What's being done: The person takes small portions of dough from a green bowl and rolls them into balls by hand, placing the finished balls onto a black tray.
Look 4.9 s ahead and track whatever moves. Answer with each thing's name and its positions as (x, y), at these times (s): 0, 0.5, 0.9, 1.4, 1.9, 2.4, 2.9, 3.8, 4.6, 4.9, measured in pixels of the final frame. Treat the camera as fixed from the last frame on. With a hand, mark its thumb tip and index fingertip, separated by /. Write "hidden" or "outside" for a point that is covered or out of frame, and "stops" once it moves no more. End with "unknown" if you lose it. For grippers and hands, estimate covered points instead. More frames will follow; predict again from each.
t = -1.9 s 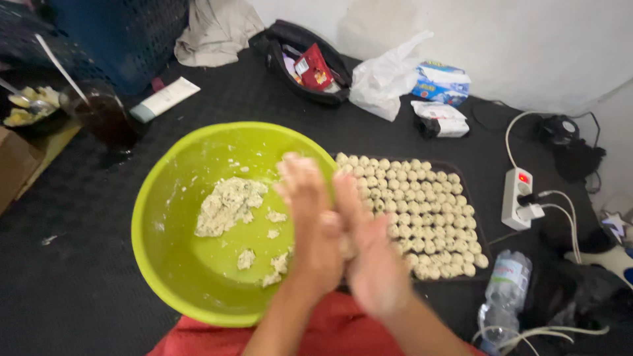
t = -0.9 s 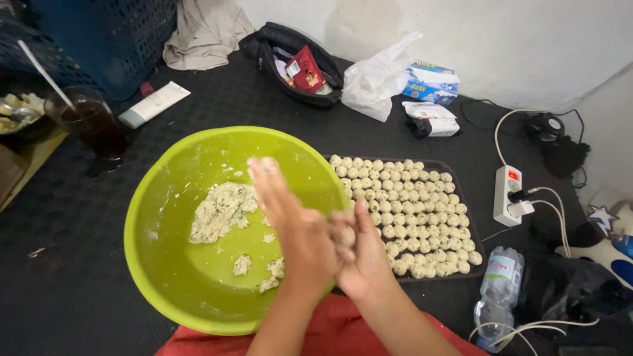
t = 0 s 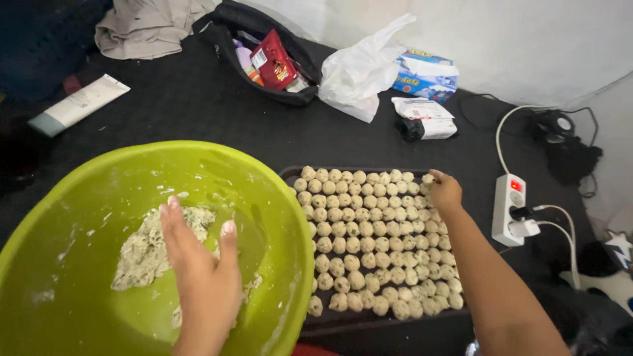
small dough ball: (428, 179) (416, 175) stops
small dough ball: hidden hidden hidden hidden (221, 228) (266, 289) outside outside outside (306, 302)
left hand: (229, 230)/(174, 202) (98, 252)/(17, 232) outside outside (37, 286)/(38, 256) (169, 257)/(165, 227) outside/(256, 261) outside/(256, 275) outside/(225, 253) (244, 337)/(206, 241)
right hand: (435, 182)/(433, 168) (420, 151)/(432, 137) (203, 260)/(197, 224) (200, 236)/(201, 227) (216, 227)/(205, 232) (275, 253)/(256, 277) (362, 295)/(267, 261) (323, 355)/(288, 273) (322, 332)/(278, 281) (330, 260)/(309, 289)

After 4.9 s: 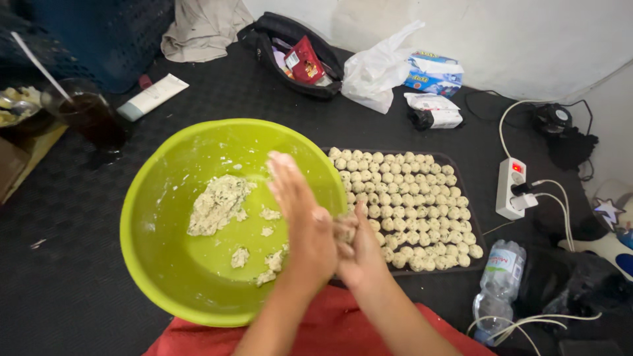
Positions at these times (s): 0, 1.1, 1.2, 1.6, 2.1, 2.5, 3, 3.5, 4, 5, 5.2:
small dough ball: (344, 233) hidden hidden (437, 163) stops
small dough ball: hidden hidden hidden hidden hidden hidden (255, 208) (265, 210) (265, 215) (314, 227) (293, 247)
left hand: (320, 211)/(285, 161) (333, 177)/(295, 147) (330, 174)/(292, 142) (218, 170)/(152, 154) (153, 189)/(116, 178) (169, 187)/(151, 172) (202, 184)/(177, 170) (227, 186)/(199, 173) (237, 181)/(210, 168) (304, 216)/(276, 156) (265, 203)/(234, 149)
right hand: (363, 200)/(349, 217) (451, 162)/(456, 141) (454, 160)/(461, 137) (371, 134)/(367, 115) (206, 224)/(215, 201) (209, 212)/(210, 209) (254, 209)/(244, 200) (267, 207)/(270, 204) (258, 215)/(262, 202) (350, 186)/(301, 163) (321, 215)/(295, 183)

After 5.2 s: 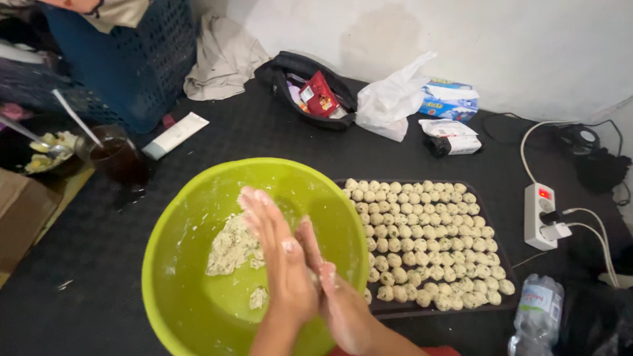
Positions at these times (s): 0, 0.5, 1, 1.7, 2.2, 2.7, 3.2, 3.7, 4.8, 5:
small dough ball: (315, 280) hidden hidden (320, 260) (372, 247) (339, 273) (364, 266) hidden hidden hidden
small dough ball: hidden hidden hidden hidden hidden hidden hidden hidden (276, 251) (263, 272)
left hand: (288, 239)/(257, 184) (351, 263)/(332, 200) (294, 242)/(281, 185) (273, 212)/(259, 180) (362, 250)/(335, 200) (311, 236)/(301, 189) (359, 276)/(339, 207) (306, 219)/(270, 182) (156, 221)/(114, 217) (135, 226)/(98, 220)
right hand: (341, 247)/(315, 213) (376, 197)/(349, 168) (342, 226)/(310, 202) (336, 221)/(309, 209) (412, 197)/(369, 173) (373, 230)/(345, 193) (399, 234)/(356, 205) (382, 186)/(370, 217) (274, 256)/(274, 238) (264, 291)/(262, 272)

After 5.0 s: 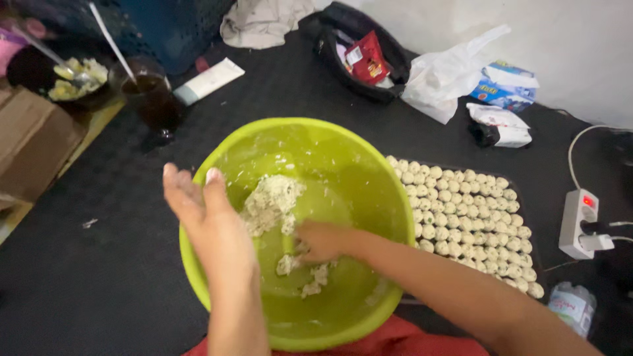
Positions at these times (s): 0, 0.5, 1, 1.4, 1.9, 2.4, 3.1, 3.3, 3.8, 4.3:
small dough ball: (301, 246) (304, 247) (369, 237) (369, 239) (364, 242) (349, 250) (351, 250) (370, 254) (397, 265) (432, 279)
left hand: (212, 179)/(171, 168) (228, 178)/(199, 163) (304, 177)/(277, 153) (325, 180)/(296, 156) (324, 182)/(295, 156) (329, 185)/(305, 161) (331, 186)/(312, 167) (347, 182)/(339, 158) (543, 352)/(502, 222) (445, 242)/(400, 176)
right hand: (301, 266)/(299, 246) (300, 246)/(288, 245) (360, 248)/(354, 222) (372, 236)/(357, 223) (349, 242)/(354, 236) (339, 254)/(334, 232) (343, 249)/(339, 228) (372, 229)/(363, 203) (546, 297)/(502, 207) (461, 249)/(414, 217)

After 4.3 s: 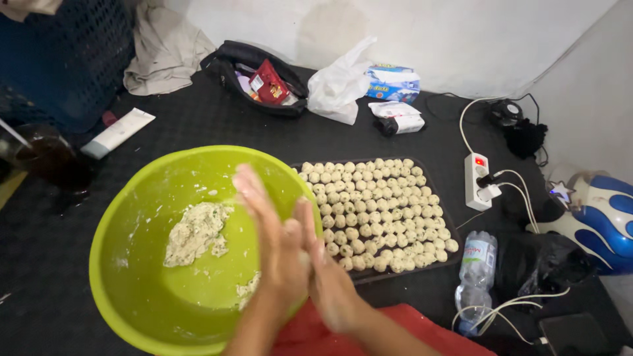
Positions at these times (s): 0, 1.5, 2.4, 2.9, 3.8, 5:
small dough ball: (305, 260) hidden (356, 240) (336, 255) hidden hidden
small dough ball: hidden hidden hidden hidden (240, 319) (265, 255)
left hand: (295, 225)/(251, 180) (308, 226)/(294, 181) (311, 222)/(271, 164) (207, 190)/(152, 164) (145, 215)/(104, 201) (180, 216)/(148, 198)
right hand: (326, 227)/(295, 211) (330, 232)/(299, 221) (362, 209)/(356, 226) (340, 268)/(330, 251) (238, 329)/(235, 315) (248, 261)/(251, 257)

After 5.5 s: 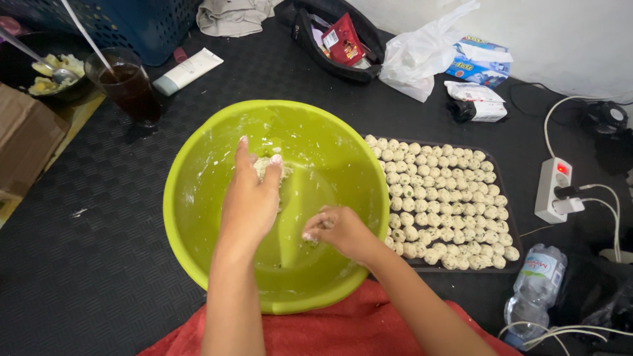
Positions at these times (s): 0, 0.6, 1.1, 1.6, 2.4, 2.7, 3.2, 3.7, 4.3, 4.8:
small dough ball: (316, 229) (369, 227) (391, 228) (383, 225) (372, 221) (393, 229) (413, 238) (425, 243) (389, 255) hidden
left hand: (274, 161)/(240, 137) (354, 165)/(337, 136) (385, 184)/(360, 116) (392, 237)/(369, 162) (342, 193)/(327, 131) (394, 206)/(365, 138) (412, 187)/(373, 135) (318, 143)/(292, 120) (202, 136)/(173, 122) (175, 155)/(141, 143)
right hand: (306, 231)/(302, 228) (371, 195)/(365, 167) (442, 194)/(390, 149) (441, 170)/(385, 136) (388, 167)/(362, 140) (413, 155)/(377, 142) (382, 198)/(353, 184) (412, 249)/(410, 233) (406, 190)/(396, 183) (268, 198)/(268, 189)

